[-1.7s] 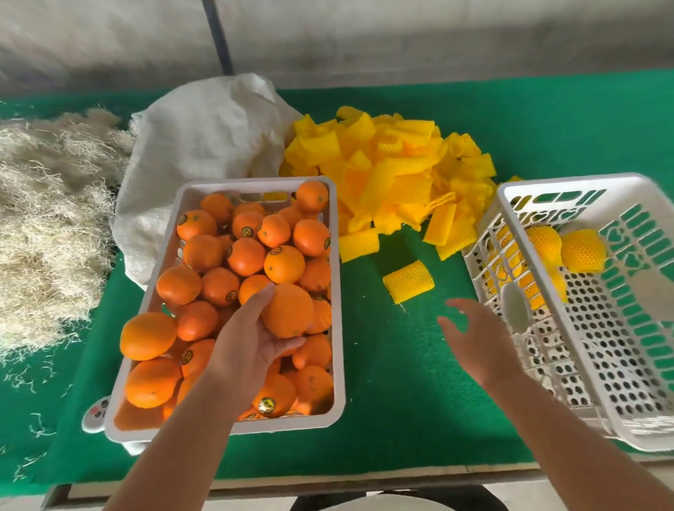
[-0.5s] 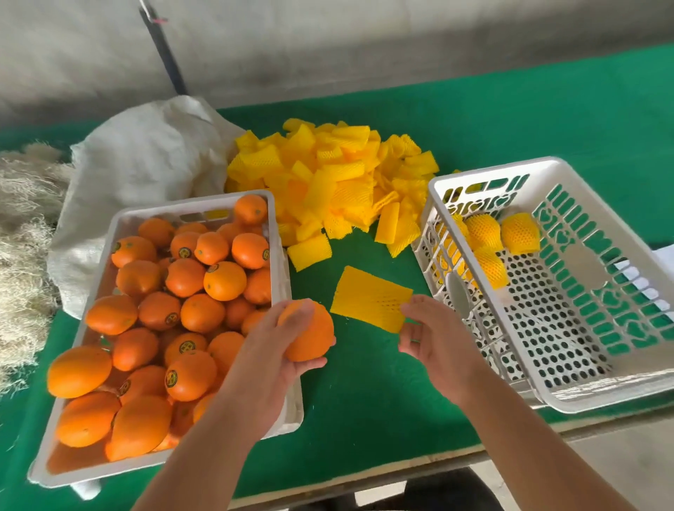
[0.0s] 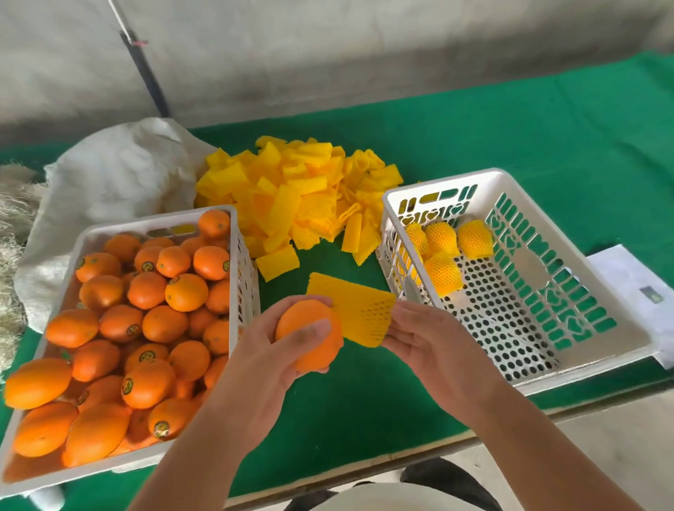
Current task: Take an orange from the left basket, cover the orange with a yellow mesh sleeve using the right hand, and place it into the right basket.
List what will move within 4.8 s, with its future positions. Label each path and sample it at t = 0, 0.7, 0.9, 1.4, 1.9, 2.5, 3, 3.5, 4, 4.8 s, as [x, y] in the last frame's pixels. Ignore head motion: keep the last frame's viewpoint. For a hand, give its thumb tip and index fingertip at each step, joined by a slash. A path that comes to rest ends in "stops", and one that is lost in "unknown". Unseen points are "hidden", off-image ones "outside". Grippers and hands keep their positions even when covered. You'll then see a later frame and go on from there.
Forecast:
orange: [310, 335] [358, 350] [347, 349] [378, 356] [377, 365] [349, 300] [364, 317] [387, 346] [379, 355] [385, 346]
yellow mesh sleeve: [353, 308] [406, 315] [404, 316] [423, 310] [425, 305] [428, 321] [428, 331] [401, 350] [388, 355] [395, 343]
left hand: [323, 324]/[324, 298] [358, 326]/[379, 316] [345, 320]/[382, 316] [398, 337]/[400, 317] [414, 369]/[385, 313] [369, 287]/[323, 275] [381, 299]/[354, 300] [373, 326]/[369, 324] [332, 322]/[345, 332] [419, 395]/[394, 301]
right hand: [394, 309]/[367, 305] [397, 319]/[385, 323] [401, 319]/[379, 310] [401, 298]/[373, 286] [409, 299]/[393, 294] [415, 359]/[421, 343] [410, 358]/[418, 354] [387, 371]/[381, 354] [385, 374]/[367, 332] [389, 339]/[365, 323]

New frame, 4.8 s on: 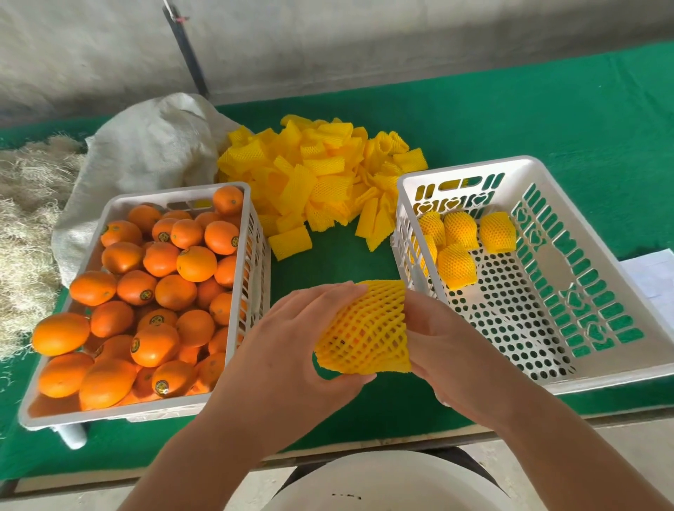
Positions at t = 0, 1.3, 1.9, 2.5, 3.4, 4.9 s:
orange: [360, 330] [363, 335] [461, 315] [533, 281] [491, 260] [489, 264]
yellow mesh sleeve: [365, 328] [363, 337] [464, 315] [535, 286] [491, 260] [489, 264]
orange: [156, 345] [156, 345] [156, 345] [156, 345] [156, 345] [145, 328]
left hand: [387, 383]/[372, 285] [349, 326]/[356, 321] [465, 298]/[424, 300] [532, 273]/[501, 261] [494, 364]/[496, 320] [172, 348]/[158, 325]
right hand: [367, 323]/[346, 306] [362, 345]/[354, 305] [468, 334]/[444, 298] [522, 295]/[505, 266] [486, 245]/[496, 252] [343, 319]/[355, 299]

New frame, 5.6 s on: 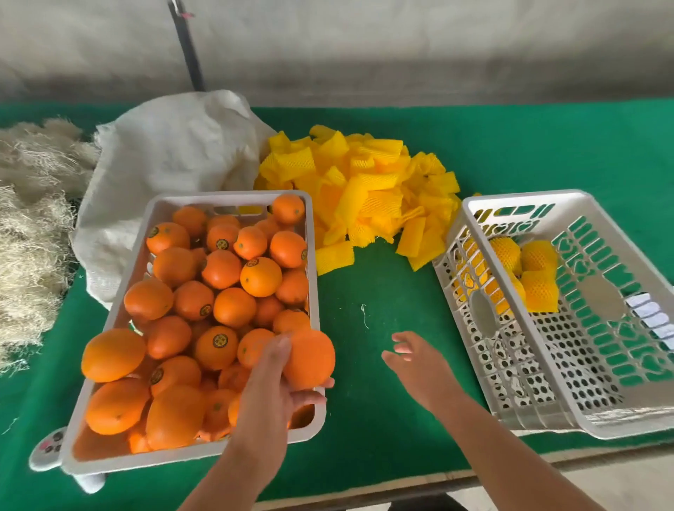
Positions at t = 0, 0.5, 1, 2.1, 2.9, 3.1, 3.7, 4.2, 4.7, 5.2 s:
orange: [307, 359] [349, 365] [346, 358] [392, 370] [357, 416] [402, 404] [611, 377] [654, 342] [655, 348] outside
yellow mesh sleeve: [334, 257] [334, 257] [335, 263] [431, 337] [425, 384] [470, 391] [611, 350] [672, 358] outside outside
left hand: [295, 334]/[301, 329] [378, 387]/[347, 340] [339, 354]/[319, 326] [413, 361]/[395, 334] [348, 382]/[405, 383] [399, 383]/[423, 373] [647, 360]/[571, 340] [636, 329]/[640, 309] outside/[568, 312] outside/[610, 305]
right hand: [385, 351]/[392, 335] [356, 275]/[361, 269] [345, 267]/[354, 274] [460, 345]/[425, 322] [424, 363]/[399, 370] [475, 378]/[466, 387] [584, 351]/[570, 342] outside outside outside

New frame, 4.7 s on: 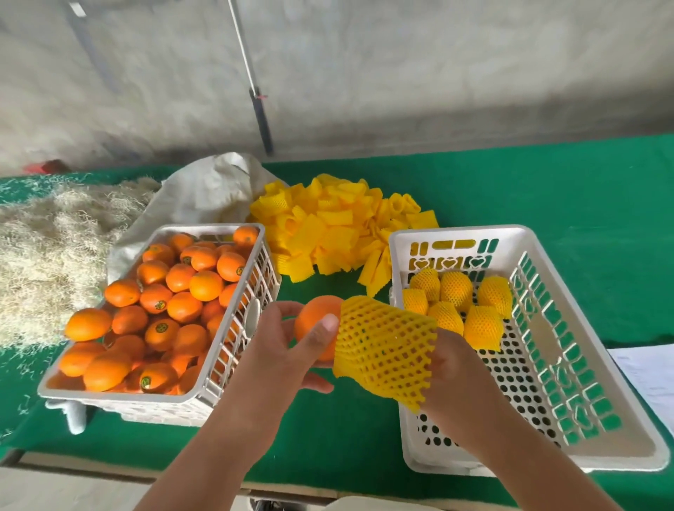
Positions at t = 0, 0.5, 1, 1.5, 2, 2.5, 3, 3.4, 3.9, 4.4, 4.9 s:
orange: [321, 328] [323, 315] [319, 297] [339, 305] [355, 314] [361, 315] [360, 315] [352, 318] [373, 329] [390, 354] [412, 342]
yellow mesh sleeve: [384, 350] [376, 318] [367, 308] [363, 306] [361, 313] [365, 311] [358, 309] [347, 310] [374, 324] [390, 354] [412, 342]
left hand: [332, 314]/[312, 306] [333, 303]/[322, 298] [327, 302]/[320, 257] [316, 302]/[332, 264] [319, 301]/[339, 299] [316, 297]/[342, 287] [307, 293]/[338, 289] [296, 287]/[325, 282] [389, 361]/[356, 291] [421, 417]/[397, 312] [401, 379]/[380, 300]
right hand: [383, 364]/[401, 385] [368, 336]/[379, 348] [361, 320]/[348, 321] [368, 318]/[370, 330] [373, 332]/[342, 335] [379, 330]/[363, 327] [374, 339]/[377, 328] [367, 333]/[382, 309] [395, 324]/[383, 286] [392, 347]/[390, 318] [418, 355]/[422, 313]

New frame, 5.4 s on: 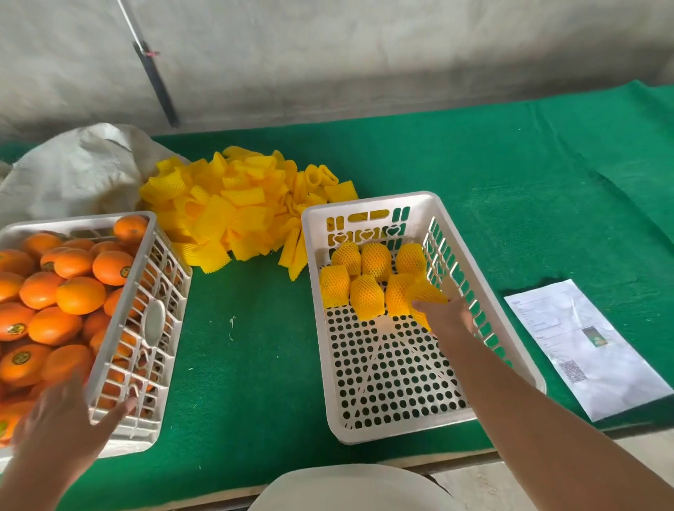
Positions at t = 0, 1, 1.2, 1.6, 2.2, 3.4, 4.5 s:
small orange with sticker: [11, 419] [11, 419] [11, 419] [11, 419] [11, 419] [103, 323] [149, 303]
left hand: [122, 402]/[91, 391] [112, 408]/[79, 400] [112, 410]/[80, 405] [124, 413]/[94, 403] [130, 389]/[99, 379] [77, 314]/[109, 309] [130, 289]/[174, 301]
right hand: [410, 299]/[442, 303] [423, 278]/[430, 299] [418, 290]/[430, 302] [419, 302]/[422, 298] [303, 361]/[322, 369] [307, 371]/[321, 365] [258, 292]/[298, 301]

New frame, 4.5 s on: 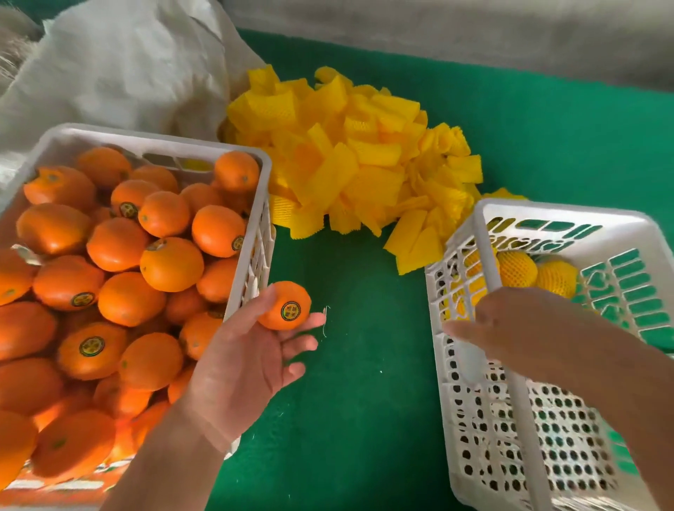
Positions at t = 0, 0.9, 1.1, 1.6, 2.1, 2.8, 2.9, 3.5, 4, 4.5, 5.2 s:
small orange with sticker: [283, 306] [282, 301] [285, 302] [417, 378] [562, 472] [503, 470] [514, 467] [547, 507] outside outside outside
yellow mesh sleeve: [405, 233] [383, 272] [358, 319] [385, 504] outside outside outside outside outside outside outside
left hand: [274, 290]/[307, 301] [275, 290]/[310, 295] [276, 286]/[303, 289] [456, 410]/[434, 353] outside/[566, 411] outside/[509, 428] outside/[523, 426] outside/[541, 440] outside outside/[595, 484] outside/[636, 441]
right hand: [447, 329]/[493, 350] [390, 266]/[410, 260] [371, 308]/[384, 310] outside/[453, 510] outside outside outside outside outside outside outside/[587, 442]

